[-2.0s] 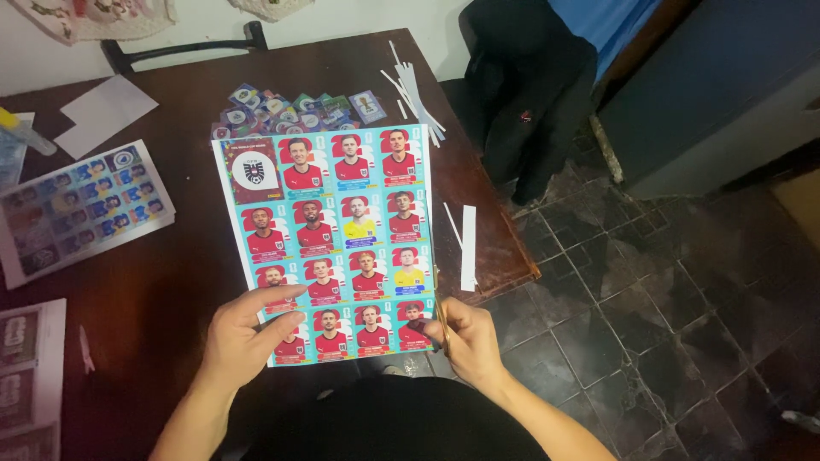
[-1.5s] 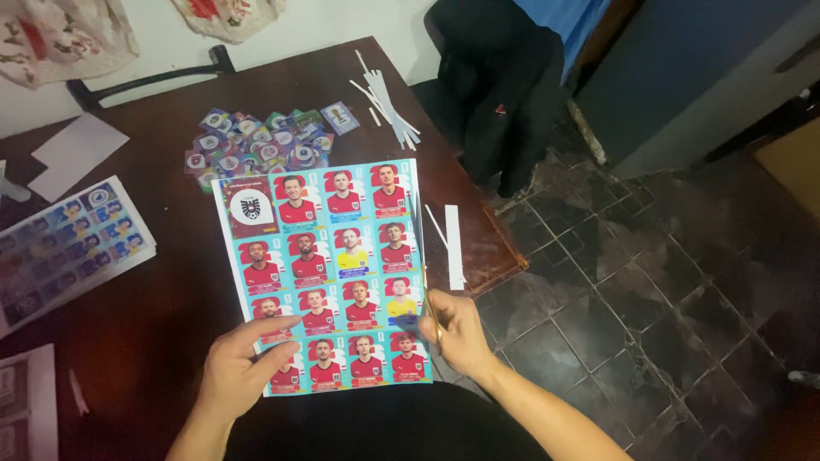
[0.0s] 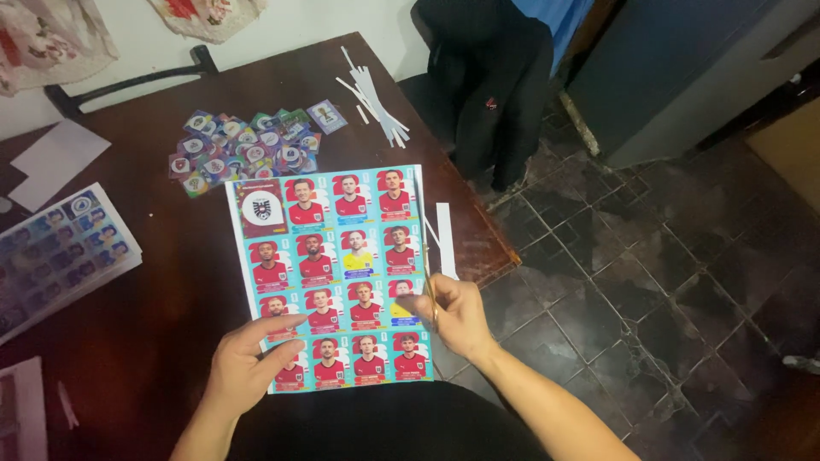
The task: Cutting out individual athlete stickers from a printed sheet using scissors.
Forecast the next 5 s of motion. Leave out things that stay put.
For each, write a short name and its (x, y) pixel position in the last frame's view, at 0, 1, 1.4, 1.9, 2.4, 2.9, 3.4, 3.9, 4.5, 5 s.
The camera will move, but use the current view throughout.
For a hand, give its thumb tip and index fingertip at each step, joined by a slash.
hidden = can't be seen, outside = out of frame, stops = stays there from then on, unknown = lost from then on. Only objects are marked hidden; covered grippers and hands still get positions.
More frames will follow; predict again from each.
turquoise sheet of red-shirted player stickers: (337, 279) (381, 250) (321, 218) (306, 209) (333, 269) (219, 211) (211, 207) (213, 204) (210, 203) (206, 208)
gold-handled scissors: (429, 284) (443, 243) (448, 248) (412, 178) (298, 159) (413, 302) (389, 317) stops
left hand: (299, 346)/(300, 319) (356, 294)/(357, 273) (328, 285)/(321, 264) (285, 303)/(276, 277) (288, 322)/(292, 306) (215, 293)/(192, 259) (210, 290)/(183, 256) (209, 294)/(181, 260) (208, 294)/(179, 259) (205, 298)/(174, 264)
right hand: (414, 301)/(416, 303) (432, 245)/(442, 260) (427, 278)/(430, 276) (401, 226)/(402, 218) (350, 195)/(350, 181) (412, 344)/(417, 343) (387, 373)/(394, 361) (386, 375)/(393, 362) (388, 372)/(398, 365) (384, 370)/(398, 371)

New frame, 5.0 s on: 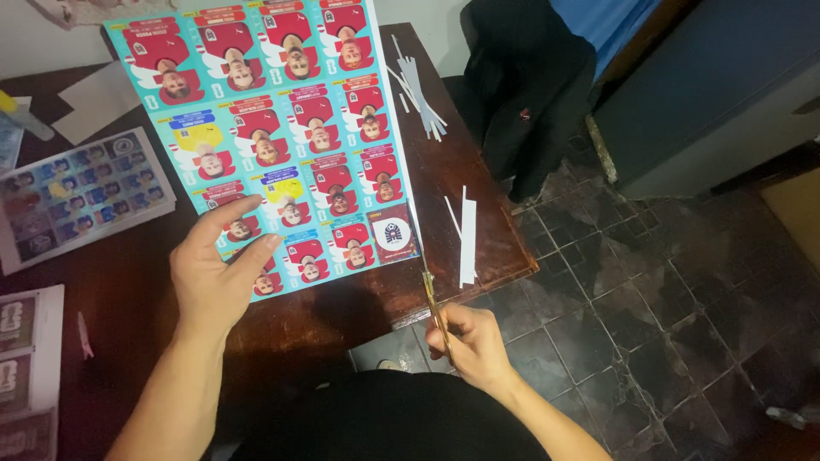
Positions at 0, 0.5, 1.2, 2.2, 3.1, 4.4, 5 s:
turquoise sheet of red-shirted player stickers: (291, 156) (295, 168) (313, 199) (316, 199) (337, 225) (343, 234) (352, 243)
gold-handled scissors: (428, 284) (427, 283) (422, 283) (429, 293) (439, 285) (440, 286) (443, 277)
thin white paper strip: hidden hidden (404, 182) (418, 176) (433, 205) (438, 219) (442, 222)
left hand: (276, 239)/(255, 202) (278, 245)/(260, 209) (286, 268)/(277, 231) (294, 272)/(280, 238) (305, 291)/(298, 257) (311, 298)/(304, 264) (316, 302)/(310, 270)
right hand: (424, 334)/(434, 339) (429, 339)/(438, 340) (436, 333)/(426, 335) (422, 326)/(429, 333) (434, 321)/(423, 313) (425, 315)/(420, 304) (427, 304)/(424, 295)

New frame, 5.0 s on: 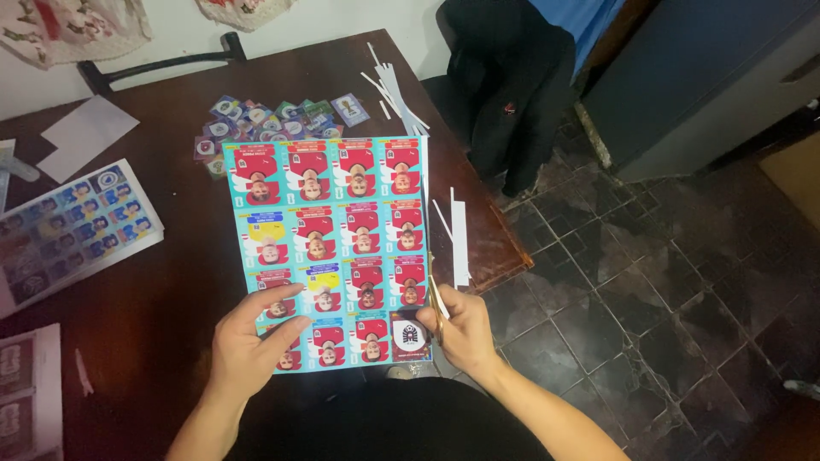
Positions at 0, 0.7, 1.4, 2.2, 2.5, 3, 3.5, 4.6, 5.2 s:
turquoise sheet of red-shirted player stickers: (337, 259) (348, 267) (352, 268) (391, 266) (384, 262) (271, 230) (268, 203) (177, 143) (198, 140)
gold-handled scissors: (432, 284) (438, 279) (443, 278) (450, 255) (455, 257) (412, 257) (386, 157) (353, 312) (339, 283)
thin white paper strip: (427, 228) (437, 234) (441, 234) (448, 233) (447, 209) (447, 209) hidden hidden hidden
left hand: (305, 322)/(296, 290) (313, 328)/(307, 297) (319, 328)/(313, 297) (366, 307)/(364, 282) (368, 299)/(364, 275) (299, 291)/(271, 271) (267, 308)/(271, 289) (178, 221)/(159, 189) (188, 220)/(165, 185)
right hand: (417, 313)/(414, 304) (425, 302)/(417, 295) (426, 300)/(423, 299) (440, 264)/(439, 276) (450, 262)/(450, 283) (393, 299)/(395, 296) (373, 203)/(377, 197) (353, 361)/(367, 354) (333, 340)/(345, 327)

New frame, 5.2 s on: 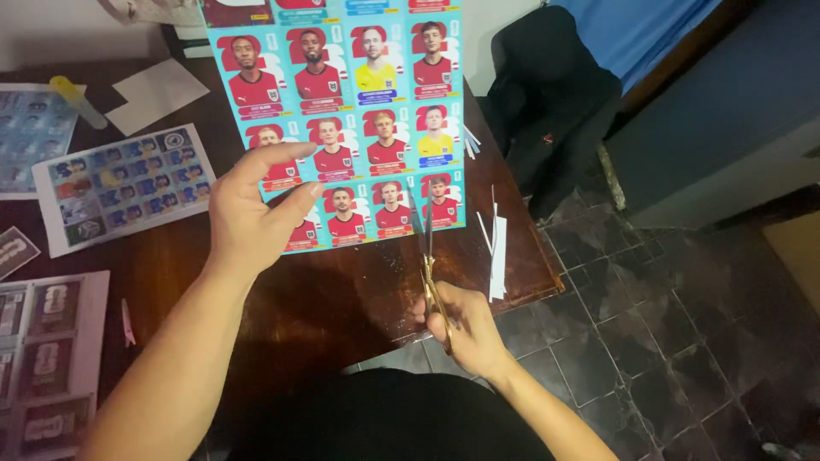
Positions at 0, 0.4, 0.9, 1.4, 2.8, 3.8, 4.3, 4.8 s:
turquoise sheet of red-shirted player stickers: (346, 113) (357, 114) (359, 115) (355, 131) (346, 172) (345, 199) (343, 203) (360, 229)
gold-handled scissors: (428, 269) (431, 271) (432, 274) (429, 275) (413, 279) (415, 298) (415, 305) (416, 280)
left hand: (318, 185)/(308, 149) (323, 187)/(314, 151) (324, 189)/(316, 153) (326, 202)/(317, 168) (317, 241)/(310, 208) (323, 266)/(317, 235) (321, 267)/(315, 238) (327, 292)/(320, 250)
right hand: (426, 320)/(421, 313) (434, 324)/(424, 311) (434, 326)/(425, 314) (429, 328)/(427, 326) (432, 326)/(418, 336) (408, 329)/(415, 337) (403, 330)/(412, 337) (415, 316)/(413, 321)

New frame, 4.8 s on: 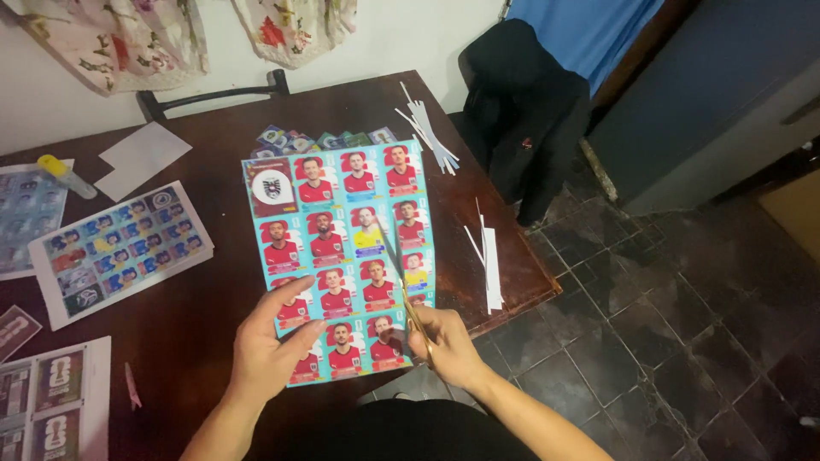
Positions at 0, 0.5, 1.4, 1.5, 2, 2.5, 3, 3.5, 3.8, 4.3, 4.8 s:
turquoise sheet of red-shirted player stickers: (346, 259) (346, 265) (338, 264) (339, 267) (348, 291) (349, 296) (348, 293) (347, 297) (350, 306) (254, 296) (222, 179)
gold-handled scissors: (407, 301) (409, 304) (407, 309) (407, 309) (408, 299) (410, 300) (411, 297) (411, 292) (400, 296) (461, 272) (404, 333)
strip of four player stickers: hidden hidden hidden hidden hidden hidden hidden hidden (404, 252) (395, 295) (395, 295)
left hand: (321, 324)/(309, 284) (325, 330)/(311, 289) (323, 332)/(308, 290) (316, 328)/(303, 287) (317, 328)/(309, 288) (319, 331)/(312, 291) (321, 330)/(314, 291) (322, 332)/(316, 292) (331, 330)/(327, 294) (243, 326)/(236, 306) (235, 255)/(215, 215)
right hand: (408, 337)/(410, 341) (406, 339)/(404, 337) (396, 337)/(405, 339) (396, 339)/(405, 341) (403, 330)/(407, 334) (400, 325)/(402, 326) (399, 323)/(403, 324) (399, 316)/(395, 315) (389, 309)/(386, 316) (450, 304)/(452, 319) (413, 374)/(421, 365)

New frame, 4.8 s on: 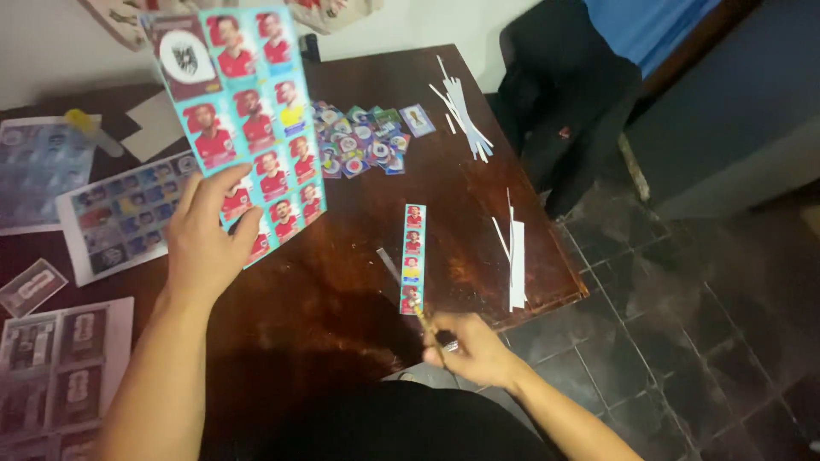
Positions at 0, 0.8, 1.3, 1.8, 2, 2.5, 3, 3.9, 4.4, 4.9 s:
turquoise sheet of red-shirted player stickers: (250, 134) (309, 139) (367, 143) (366, 146) (367, 147) (367, 146) (366, 147) (359, 148) (352, 151) (373, 200)
gold-handled scissors: (419, 311) (409, 289) (432, 292) (432, 294) (431, 294) (431, 295) (429, 293) (424, 285) (422, 295) (422, 303)
left hand: (257, 214)/(241, 171) (310, 216)/(277, 156) (357, 220)/(340, 161) (356, 225)/(338, 164) (356, 225)/(337, 164) (356, 225)/(337, 165) (354, 226)/(336, 166) (350, 229)/(330, 171) (344, 236)/(326, 179) (359, 276)/(349, 223)
right hand: (424, 353)/(433, 345) (418, 355)/(419, 341) (443, 351)/(432, 336) (441, 353)/(432, 337) (441, 352)/(432, 338) (440, 355)/(431, 338) (436, 352)/(434, 341) (421, 346)/(433, 349) (449, 356)/(434, 353) (428, 350)/(425, 347)

